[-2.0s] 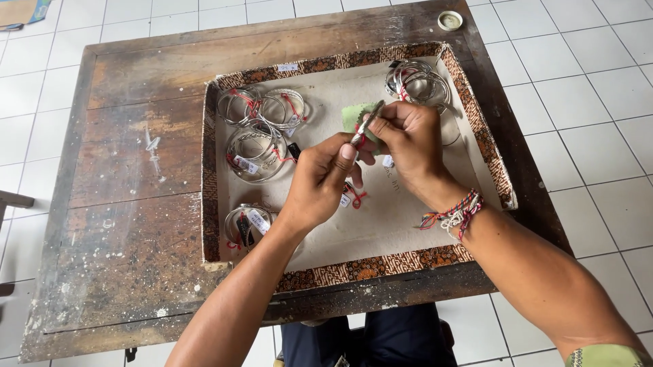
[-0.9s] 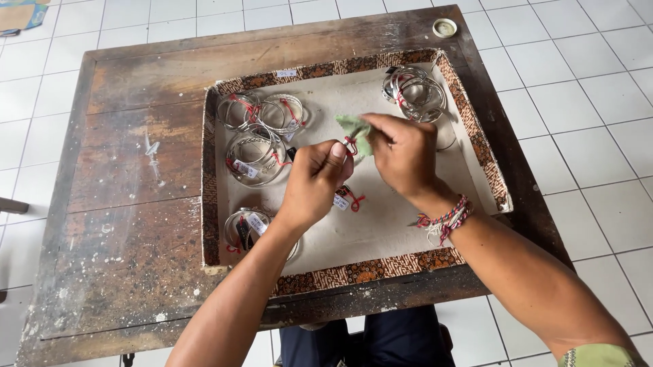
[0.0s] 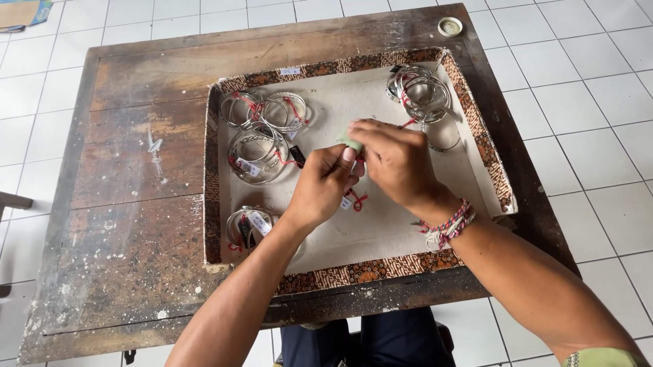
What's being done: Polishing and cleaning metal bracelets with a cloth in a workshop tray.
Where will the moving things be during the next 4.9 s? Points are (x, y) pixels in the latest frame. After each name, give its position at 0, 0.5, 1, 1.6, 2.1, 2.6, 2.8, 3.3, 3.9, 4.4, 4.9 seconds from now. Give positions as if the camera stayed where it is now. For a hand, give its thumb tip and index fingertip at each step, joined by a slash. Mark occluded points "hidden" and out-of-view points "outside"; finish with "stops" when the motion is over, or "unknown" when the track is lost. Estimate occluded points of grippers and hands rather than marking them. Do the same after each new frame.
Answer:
green polishing cloth: (351, 142) (350, 137) (353, 139) (367, 126) (344, 137) (353, 136) (350, 133) (347, 139) (360, 124) (364, 126) (362, 118)
silver bracelet bunch with red string: (359, 158) (357, 160) (364, 158) (363, 140) (361, 155) (365, 155) (363, 152) (361, 156) (364, 138) (366, 141) (368, 141)
left hand: (356, 147)/(363, 176) (343, 141)/(357, 166) (357, 153)/(361, 179) (357, 147)/(374, 169) (353, 146)/(361, 175) (359, 152)/(364, 181) (359, 151)/(362, 181) (358, 150)/(363, 179) (357, 148)/(366, 175) (359, 151)/(366, 179) (366, 151)/(366, 182)
right hand: (362, 134)/(345, 137) (368, 134)/(350, 130) (360, 134)/(349, 135) (383, 116)/(370, 104) (364, 130)/(348, 135) (368, 127)/(352, 133) (368, 125)/(357, 126) (361, 133)/(349, 142) (367, 123)/(362, 120) (367, 122)/(360, 118) (368, 114)/(366, 116)

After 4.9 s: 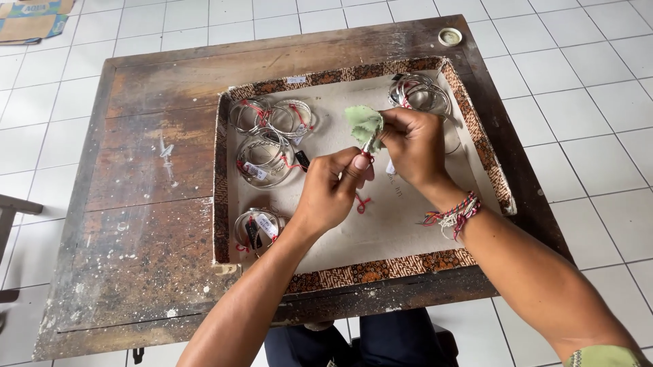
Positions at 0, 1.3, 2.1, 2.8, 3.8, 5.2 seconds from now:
green polishing cloth: (364, 124) (362, 136) (379, 128) (385, 164) (370, 180) (383, 156)
silver bracelet bunch with red string: (370, 146) (369, 155) (344, 132) (363, 156) (360, 161) (363, 155)
left hand: (368, 155)/(369, 185) (368, 161)/(369, 188) (309, 127)/(322, 153) (346, 151)/(343, 178) (356, 163)/(350, 177) (348, 157)/(355, 169)
right hand: (370, 120)/(368, 123) (366, 130)/(358, 126) (411, 92)/(384, 111) (385, 141)/(380, 149) (359, 160)/(372, 173) (382, 136)/(381, 155)

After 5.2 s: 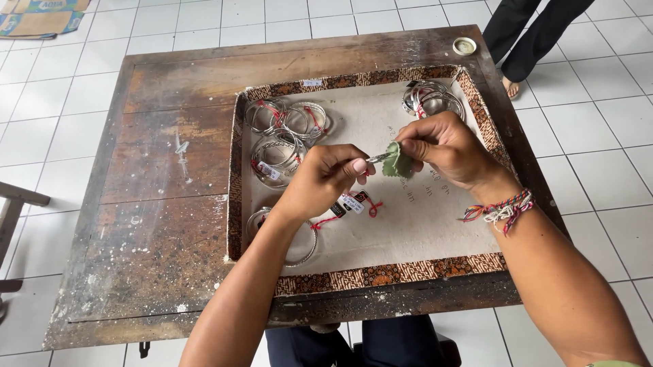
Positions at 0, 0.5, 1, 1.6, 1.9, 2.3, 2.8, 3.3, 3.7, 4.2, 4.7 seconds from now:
green polishing cloth: (398, 161) (388, 174) (387, 180) (383, 186) (390, 171) (385, 170) (387, 172) (386, 168) (386, 180) (383, 166) (385, 169)
silver bracelet bunch with red string: (379, 159) (374, 163) (374, 165) (374, 165) (373, 157) (368, 157) (369, 158) (368, 155) (372, 163) (363, 155) (369, 155)
left hand: (363, 161)/(370, 173) (363, 158)/(364, 170) (368, 164)/(368, 173) (369, 168)/(365, 178) (360, 152)/(358, 174) (351, 147)/(351, 171) (353, 150)/(353, 173) (350, 144)/(351, 169) (371, 168)/(366, 182) (343, 140)/(349, 164) (357, 148)/(356, 165)
right hand: (399, 141)/(396, 160) (381, 155)/(384, 171) (376, 164)/(382, 180) (373, 166)/(382, 180) (385, 154)/(388, 172) (385, 154)/(387, 170) (384, 154)/(384, 169) (385, 150)/(383, 161) (372, 163)/(375, 176) (381, 148)/(377, 153) (380, 148)/(382, 161)

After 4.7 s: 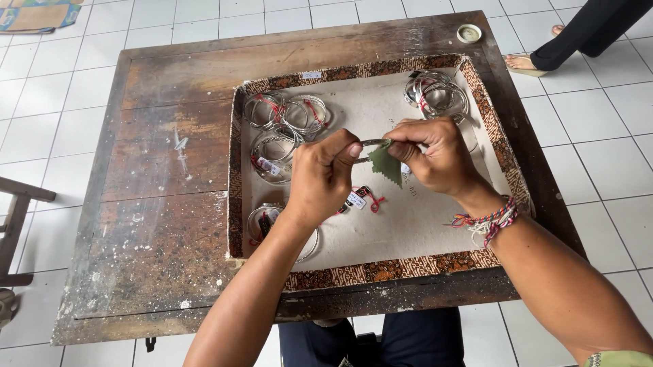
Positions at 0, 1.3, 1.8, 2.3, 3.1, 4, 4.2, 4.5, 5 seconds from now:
green polishing cloth: (387, 164) (377, 129) (391, 145) (410, 153) (404, 171) (382, 167) (387, 171) (390, 180) (388, 180)
silver bracelet bunch with red string: (370, 150) (382, 156) (370, 123) (380, 142) (385, 173) (369, 157) (366, 150) (373, 151) (377, 159)
left hand: (358, 143)/(357, 160) (375, 152)/(383, 178) (336, 125)/(359, 141) (345, 129)/(361, 129) (374, 162)/(375, 175) (363, 153)/(372, 158) (339, 147)/(369, 170) (337, 149)/(344, 185) (362, 154)/(347, 190)
right hand: (381, 143)/(383, 156) (390, 127)/(378, 127) (397, 127)/(398, 134) (414, 132)/(408, 132) (398, 151)/(398, 177) (376, 157)/(386, 175) (391, 145)/(380, 156) (401, 152)/(392, 169) (397, 159)/(394, 174)

